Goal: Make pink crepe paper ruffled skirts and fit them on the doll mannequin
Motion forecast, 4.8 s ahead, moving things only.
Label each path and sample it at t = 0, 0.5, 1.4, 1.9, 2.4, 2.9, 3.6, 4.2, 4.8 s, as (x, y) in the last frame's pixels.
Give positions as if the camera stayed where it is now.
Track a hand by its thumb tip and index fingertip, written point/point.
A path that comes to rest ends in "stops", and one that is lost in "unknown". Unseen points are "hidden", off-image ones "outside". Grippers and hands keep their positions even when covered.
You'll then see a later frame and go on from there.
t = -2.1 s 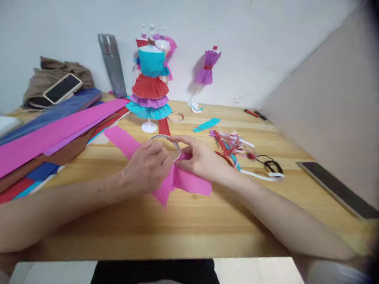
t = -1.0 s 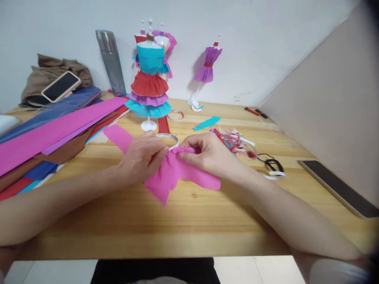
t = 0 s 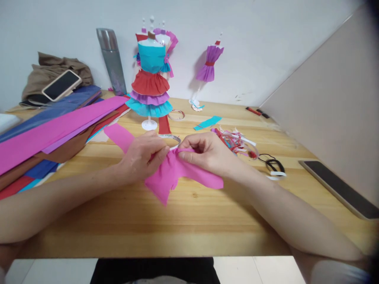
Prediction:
pink crepe paper ruffle: (178, 166) (176, 166) (175, 160) (175, 161) (175, 160) (175, 158) (173, 157) stops
right hand: (177, 156)/(184, 161) (176, 156)/(188, 154) (179, 151)/(189, 153) (182, 153)/(186, 158) (180, 152)/(189, 153) (180, 152)/(190, 153) (180, 151)/(185, 152) (177, 153)/(195, 158) (181, 147)/(187, 152)

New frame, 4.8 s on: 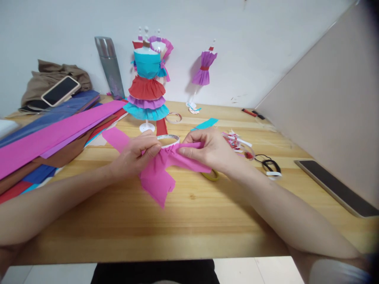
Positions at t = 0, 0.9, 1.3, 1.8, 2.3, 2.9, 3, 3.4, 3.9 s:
pink crepe paper ruffle: (169, 158) (169, 158) (169, 158) (170, 160) (169, 162) (173, 137) (170, 141) (173, 139) (173, 139)
white paper ring: (166, 141) (167, 142) (168, 143) (168, 144) (167, 142) (176, 117) (177, 122) (178, 120) (179, 119)
left hand: (161, 146)/(151, 159) (161, 147)/(153, 160) (163, 148)/(154, 162) (165, 154)/(153, 164) (163, 146)/(167, 147) (175, 161)/(173, 163) (176, 158)/(170, 167) (174, 154)/(164, 165) (142, 124)/(145, 139)
right hand: (177, 150)/(183, 155) (176, 151)/(186, 152) (174, 153)/(186, 151) (172, 154)/(188, 148) (174, 156)/(178, 152) (183, 131)/(189, 130) (181, 134)/(187, 132) (182, 132)/(188, 131) (184, 131)/(189, 131)

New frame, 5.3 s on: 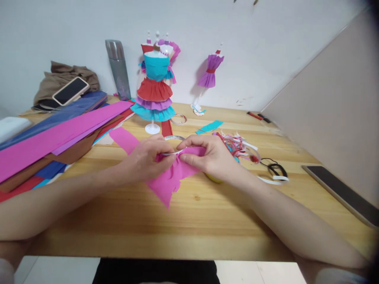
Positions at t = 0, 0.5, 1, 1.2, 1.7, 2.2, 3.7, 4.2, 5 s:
pink crepe paper ruffle: (176, 166) (177, 165) (180, 155) (179, 154) (176, 161) (174, 165) (176, 166) (176, 166) (176, 163)
white paper ring: (173, 145) (173, 142) (163, 135) (163, 136) (171, 138) (171, 140) (172, 140) stops
left hand: (173, 153)/(168, 165) (170, 149)/(157, 161) (168, 147)/(158, 160) (167, 146)/(157, 159) (171, 147)/(168, 158) (172, 148)/(168, 158) (173, 150)/(166, 161) (174, 152)/(165, 164) (175, 150)/(169, 160)
right hand: (181, 155)/(177, 155) (180, 158)/(172, 133) (177, 163)/(173, 121) (179, 155)/(179, 121) (184, 145)/(193, 149) (179, 154)/(181, 159) (175, 153)/(183, 159) (179, 152)/(189, 161) (184, 150)/(185, 153)

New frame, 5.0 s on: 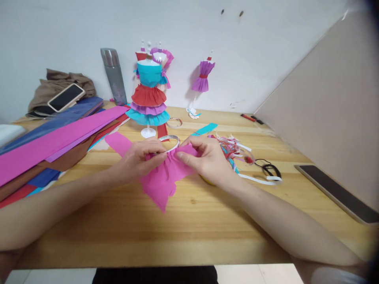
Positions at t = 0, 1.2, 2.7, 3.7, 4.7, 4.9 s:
pink crepe paper ruffle: (170, 167) (169, 166) (169, 162) (167, 158) (172, 166) (171, 165)
left hand: (169, 154)/(164, 164) (169, 155)/(164, 165) (166, 152)/(162, 160) (163, 146)/(160, 154) (169, 154)/(165, 162) (168, 154)/(166, 161)
right hand: (177, 154)/(179, 157) (171, 157)/(183, 155) (178, 150)/(181, 148) (179, 148)/(186, 151) (180, 149)/(188, 152) (177, 154)/(186, 154)

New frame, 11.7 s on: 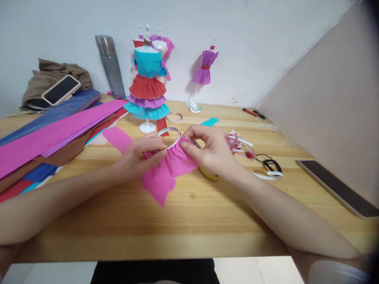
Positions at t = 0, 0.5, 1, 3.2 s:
right hand: (183, 143)/(185, 146) (180, 145)/(182, 149) (173, 150)/(185, 145) (185, 139)/(183, 145)

